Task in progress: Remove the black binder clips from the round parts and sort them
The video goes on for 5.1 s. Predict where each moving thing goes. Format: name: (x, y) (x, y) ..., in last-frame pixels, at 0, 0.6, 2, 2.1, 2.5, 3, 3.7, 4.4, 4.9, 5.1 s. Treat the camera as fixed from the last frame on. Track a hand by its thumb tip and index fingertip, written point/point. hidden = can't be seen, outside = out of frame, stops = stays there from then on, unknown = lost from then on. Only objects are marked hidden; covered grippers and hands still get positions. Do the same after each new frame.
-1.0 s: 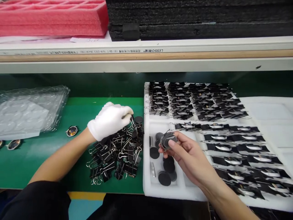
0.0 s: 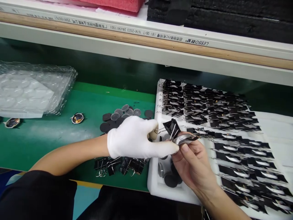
round metal watch case with dark covers: (185, 140) (188, 133) (199, 137) (197, 136) (193, 137) (175, 146) (185, 139) (184, 154) (199, 140) (201, 141)
black binder clip: (172, 128) (169, 136) (190, 147) (188, 145) (185, 146) (178, 160) (185, 147) (202, 144) (212, 143) (214, 144)
black binder clip: hidden hidden (149, 129) (149, 129) (147, 127) (166, 137) (166, 133) (173, 152) (192, 139) (194, 139)
left hand: (172, 146)/(147, 140) (165, 149)/(145, 145) (145, 129)/(138, 129) (144, 128)/(140, 128) (140, 121)/(136, 123) (160, 129)/(163, 122) (163, 140)/(143, 137) (172, 139)/(162, 155) (200, 145)/(185, 137) (201, 144)/(188, 136)
right hand: (179, 143)/(177, 138) (186, 136)/(187, 124) (201, 136)/(194, 132) (198, 135)/(191, 131) (195, 137)/(188, 129) (176, 146)/(174, 138) (184, 141)/(184, 133) (186, 162)/(181, 160) (194, 182)/(194, 180) (195, 182)/(194, 179)

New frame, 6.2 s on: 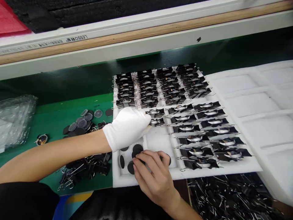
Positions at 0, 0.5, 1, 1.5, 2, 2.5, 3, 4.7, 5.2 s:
round metal watch case with orange insert: hidden hidden hidden hidden hidden hidden hidden (3, 167) (35, 150)
round metal watch case with orange insert: hidden hidden hidden hidden hidden hidden hidden outside (11, 158)
left hand: (149, 124)/(139, 124) (147, 124)/(138, 123) (152, 125)/(142, 122) (153, 116)/(147, 114) (153, 110)/(144, 112) (154, 113)/(147, 113) (154, 122)/(145, 120) outside (55, 143)/(41, 136)
right hand: (137, 163)/(135, 161) (137, 163)/(134, 161) (141, 163)/(138, 159) (165, 162)/(156, 154) (162, 161)/(156, 154) stops

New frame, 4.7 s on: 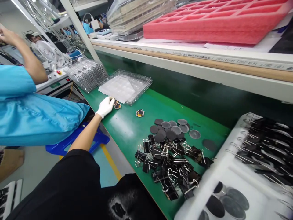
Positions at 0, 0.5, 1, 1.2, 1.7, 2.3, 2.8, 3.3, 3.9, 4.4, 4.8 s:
round metal watch case with orange insert: (140, 113) (140, 113) (164, 111) (228, 165) (248, 178) outside (269, 203) (279, 215) (283, 211) (280, 209) outside
round metal watch case with orange insert: (118, 106) (139, 114) (145, 117) (147, 118) stops
round metal watch case with orange insert: (114, 102) (123, 105) (133, 108) (138, 109) stops
dark round cover disc: hidden hidden hidden (257, 205) (239, 180) (292, 206) (261, 202) (271, 212) (277, 209) (273, 208) outside
black binder clip: hidden hidden hidden hidden hidden (198, 153) (254, 176) (248, 184) (245, 193) (243, 193) outside
left hand: (114, 100)/(114, 99) (146, 118)/(143, 106) (166, 111)/(164, 110) (223, 153)/(221, 152) (242, 184)/(267, 181) (193, 154)/(185, 141) (244, 169)/(211, 164) (232, 189)/(198, 161) (229, 195)/(199, 170) (226, 196)/(197, 172) (216, 163)/(199, 146)

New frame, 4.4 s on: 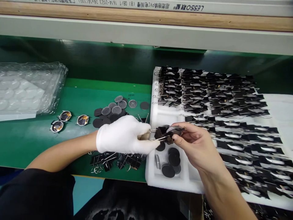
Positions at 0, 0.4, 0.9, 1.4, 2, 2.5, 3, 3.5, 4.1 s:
round metal watch case with orange insert: (174, 131) (203, 126) (175, 138) (164, 150) (166, 155) (186, 128) (179, 142) (184, 143) (211, 128)
dark round cover disc: (174, 131) (203, 126) (174, 138) (164, 148) (166, 152) (186, 128) (179, 141) (194, 134) (210, 127)
black binder clip: (162, 134) (187, 130) (163, 145) (156, 159) (160, 165) (180, 139) (192, 144) (201, 148) (223, 129)
black binder clip: hidden hidden (160, 113) (153, 138) (154, 143) (157, 126) (164, 142) (168, 144) (199, 127)
left hand: (156, 145)/(137, 142) (149, 121)/(137, 116) (155, 112)/(151, 110) (153, 148)/(133, 135) (153, 155)/(131, 138) (148, 132)/(133, 132) (154, 145)/(139, 144) (165, 143)/(154, 146) (197, 138)/(193, 129)
right hand: (169, 134)/(170, 128) (199, 126)/(195, 121) (171, 137)/(166, 130) (160, 153)/(154, 149) (162, 156)/(153, 153) (179, 132)/(174, 127) (175, 146)/(171, 141) (185, 144)/(179, 146) (205, 174)/(207, 173)

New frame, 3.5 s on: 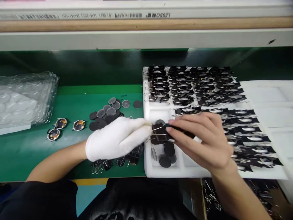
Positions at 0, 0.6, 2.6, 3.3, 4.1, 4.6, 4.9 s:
round metal watch case with orange insert: (171, 131) (196, 116) hidden hidden hidden hidden hidden
round metal watch case with orange insert: (79, 125) (79, 125) (80, 124) (142, 132) (149, 139) (151, 141) (155, 141)
dark round cover disc: (182, 124) (196, 116) hidden hidden hidden hidden hidden
black binder clip: (185, 134) (206, 116) hidden hidden hidden hidden hidden
black binder clip: (159, 134) (187, 118) hidden hidden hidden hidden hidden
dark round cover disc: hidden hidden hidden (144, 134) (151, 140) (153, 142) (158, 141)
black binder clip: hidden hidden hidden hidden (143, 123) (148, 131) (147, 130)
left hand: (154, 134)/(147, 139) (186, 127)/(182, 120) (86, 127)/(81, 121) (145, 138)/(138, 125) (141, 117)/(132, 120) (147, 149)/(120, 136) (140, 141)/(120, 138)
right hand: (173, 133)/(168, 135) (197, 159)/(198, 157) unknown

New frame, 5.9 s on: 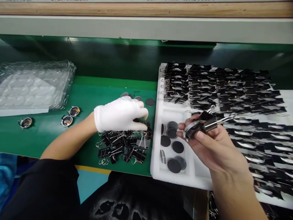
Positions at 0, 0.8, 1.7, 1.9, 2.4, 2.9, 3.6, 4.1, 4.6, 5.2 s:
round metal watch case with orange insert: (192, 129) (177, 133) (172, 133) (184, 119) (172, 112) (127, 87) (120, 89) (119, 91) stops
dark round cover disc: (194, 130) (178, 135) (172, 134) (185, 119) (172, 112) (127, 87) (120, 89) (119, 91) stops
black binder clip: (207, 122) (190, 128) (185, 130) (196, 119) (186, 116) (133, 83) (125, 86) (124, 88) (125, 90) (125, 91)
black binder clip: (145, 126) (154, 108) (161, 126) (166, 120) (112, 88) (113, 94) stops
left hand: (146, 127)/(140, 119) (143, 102)/(141, 110) (159, 134)/(136, 131) (160, 129)/(142, 130) (114, 84)/(104, 96) (109, 66)/(107, 76) (103, 76)/(104, 79) stops
right hand: (193, 130)/(191, 119) (178, 136)/(178, 125) (169, 138)/(174, 128) (187, 117)/(187, 121) (179, 113)/(183, 103) (128, 82)/(125, 81) (121, 91)/(122, 88) (120, 92)/(120, 90) (123, 92)/(122, 89) (122, 91)/(122, 90)

